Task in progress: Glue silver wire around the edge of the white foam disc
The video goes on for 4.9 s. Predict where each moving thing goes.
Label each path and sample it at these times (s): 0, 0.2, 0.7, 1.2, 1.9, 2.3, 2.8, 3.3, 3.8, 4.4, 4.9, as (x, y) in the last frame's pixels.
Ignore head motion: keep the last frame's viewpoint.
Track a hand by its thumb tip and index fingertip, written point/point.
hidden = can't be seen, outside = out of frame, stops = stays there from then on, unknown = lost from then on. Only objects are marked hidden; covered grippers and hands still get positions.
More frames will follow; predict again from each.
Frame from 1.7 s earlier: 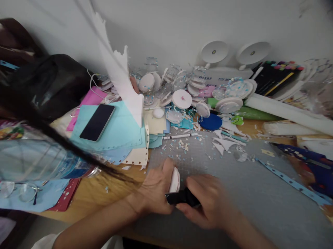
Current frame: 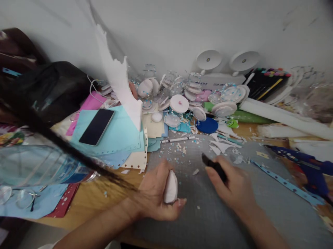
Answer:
white foam disc: (171, 187) (172, 182) (170, 171) (167, 170) (170, 172) (169, 176) (165, 180) (169, 181) (175, 170) (175, 181) (175, 181)
black utility knife: (221, 172) (233, 159) (248, 171) stops
thin silver wire loop: hidden hidden hidden hidden (224, 168) (203, 170) (201, 179) (212, 191) (220, 174) (216, 172) (217, 172)
left hand: (180, 199)/(176, 176) (179, 190)/(177, 174) (177, 171)/(176, 156) (171, 163)/(167, 164) (175, 173)/(178, 158) (178, 169)/(178, 164) (176, 174)/(181, 167) (175, 164)/(183, 171) (167, 163)/(180, 153) (165, 179)/(180, 162) (165, 180)/(179, 161)
right hand: (206, 168)/(211, 169) (218, 156)/(228, 153) (217, 151)/(217, 145) (190, 140)/(185, 140) (214, 157)/(214, 179) (198, 167)/(189, 171) (188, 205)/(193, 152) (190, 208)/(196, 166) (240, 168)/(203, 170) (224, 165)/(199, 171) (219, 165)/(201, 169)

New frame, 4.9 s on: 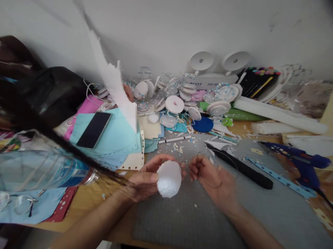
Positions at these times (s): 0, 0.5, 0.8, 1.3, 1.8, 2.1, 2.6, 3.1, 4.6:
white foam disc: (169, 179) (172, 178) (175, 180) (176, 181) (165, 167) (165, 166) (171, 174) (172, 176) (170, 181)
thin silver wire loop: (211, 169) (196, 171) (195, 176) (191, 176) (192, 175) (191, 181) (197, 182) (198, 184) (198, 189)
left hand: (159, 179)/(173, 160) (168, 184)/(175, 161) (172, 190)/(178, 163) (175, 194)/(178, 165) (161, 164)/(165, 151) (161, 164)/(162, 150) (173, 186)/(171, 159) (176, 196)/(174, 164) (161, 174)/(174, 160)
right hand: (211, 162)/(196, 167) (190, 201)/(187, 167) (174, 206)/(183, 168) (173, 207)/(181, 167) (180, 183)/(180, 169) (176, 185)/(176, 186) (175, 189)/(181, 188) (173, 196)/(182, 186) (186, 186)/(192, 182)

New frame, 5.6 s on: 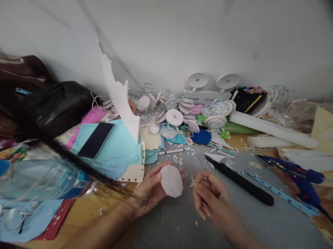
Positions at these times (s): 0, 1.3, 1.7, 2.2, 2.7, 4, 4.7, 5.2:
white foam disc: (171, 181) (168, 189) (174, 184) (170, 183) (169, 182) (175, 190) stops
thin silver wire loop: (194, 178) hidden hidden hidden hidden (200, 161) stops
blue hot glue gun: (297, 175) (298, 175) outside (239, 176) (229, 179) (225, 180) (223, 182) (225, 183)
left hand: (162, 175)/(172, 164) (157, 194)/(174, 169) (166, 196)/(174, 165) (161, 186)/(172, 162) (160, 193)/(174, 165) (168, 200)/(180, 173) (170, 202)/(181, 179) (170, 198)/(181, 179)
right hand: (197, 181)/(197, 183) (288, 179)/(311, 191) (301, 170)/(330, 178) (218, 177)/(228, 184) (218, 183)/(225, 195) (216, 182)/(228, 199) (212, 183)/(218, 185) (213, 185)/(216, 182)

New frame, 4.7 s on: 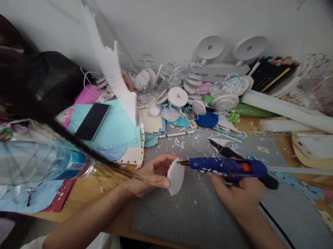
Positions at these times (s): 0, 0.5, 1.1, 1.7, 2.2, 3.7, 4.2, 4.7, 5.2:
blue hot glue gun: (229, 168) (232, 169) (231, 169) (230, 172) (229, 175) (232, 184) (227, 185) (227, 184) (229, 183)
left hand: (169, 187)/(181, 163) (169, 184)/(181, 163) (168, 182)/(180, 161) (169, 182)/(180, 163) (169, 181)/(180, 162) (164, 159)/(179, 166) (166, 165)/(179, 166) (166, 168)/(179, 167) (169, 175)/(181, 172)
right hand: (215, 167)/(221, 169) (215, 169)/(219, 166) (213, 169)/(219, 168) (212, 169)/(217, 170) (213, 172)/(219, 178) (208, 178)/(218, 184) (207, 177)/(217, 180) (209, 177)/(217, 181) (209, 176)/(218, 185)

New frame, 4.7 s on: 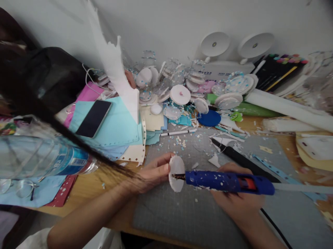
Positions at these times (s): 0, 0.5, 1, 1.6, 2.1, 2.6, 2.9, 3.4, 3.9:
white foam disc: (177, 174) (178, 177) (178, 180) (177, 178) (178, 178) (177, 177) (176, 178) (168, 169) (166, 172)
blue hot glue gun: (229, 183) (232, 181) (235, 179) (240, 181) (236, 178) (238, 176) (239, 174) (249, 174) (249, 178)
left hand: (168, 166)/(181, 165) (171, 172)/(182, 170) (171, 183)/(184, 169) (169, 181)/(185, 166) (169, 183)/(185, 166) (166, 182)/(184, 164) (163, 181)/(183, 162) (148, 161)/(178, 158) (143, 160)/(182, 165)

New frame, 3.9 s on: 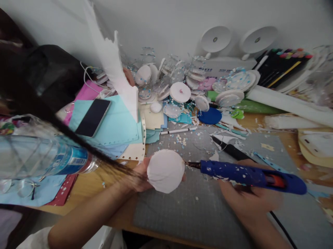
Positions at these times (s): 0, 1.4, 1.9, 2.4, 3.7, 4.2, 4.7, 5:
blue hot glue gun: (250, 176) (248, 181) hidden hidden (324, 174) (332, 178) outside outside
left hand: (142, 159)/(183, 163) (144, 160)/(181, 162) (145, 158)/(177, 158) (145, 156)/(174, 155) stops

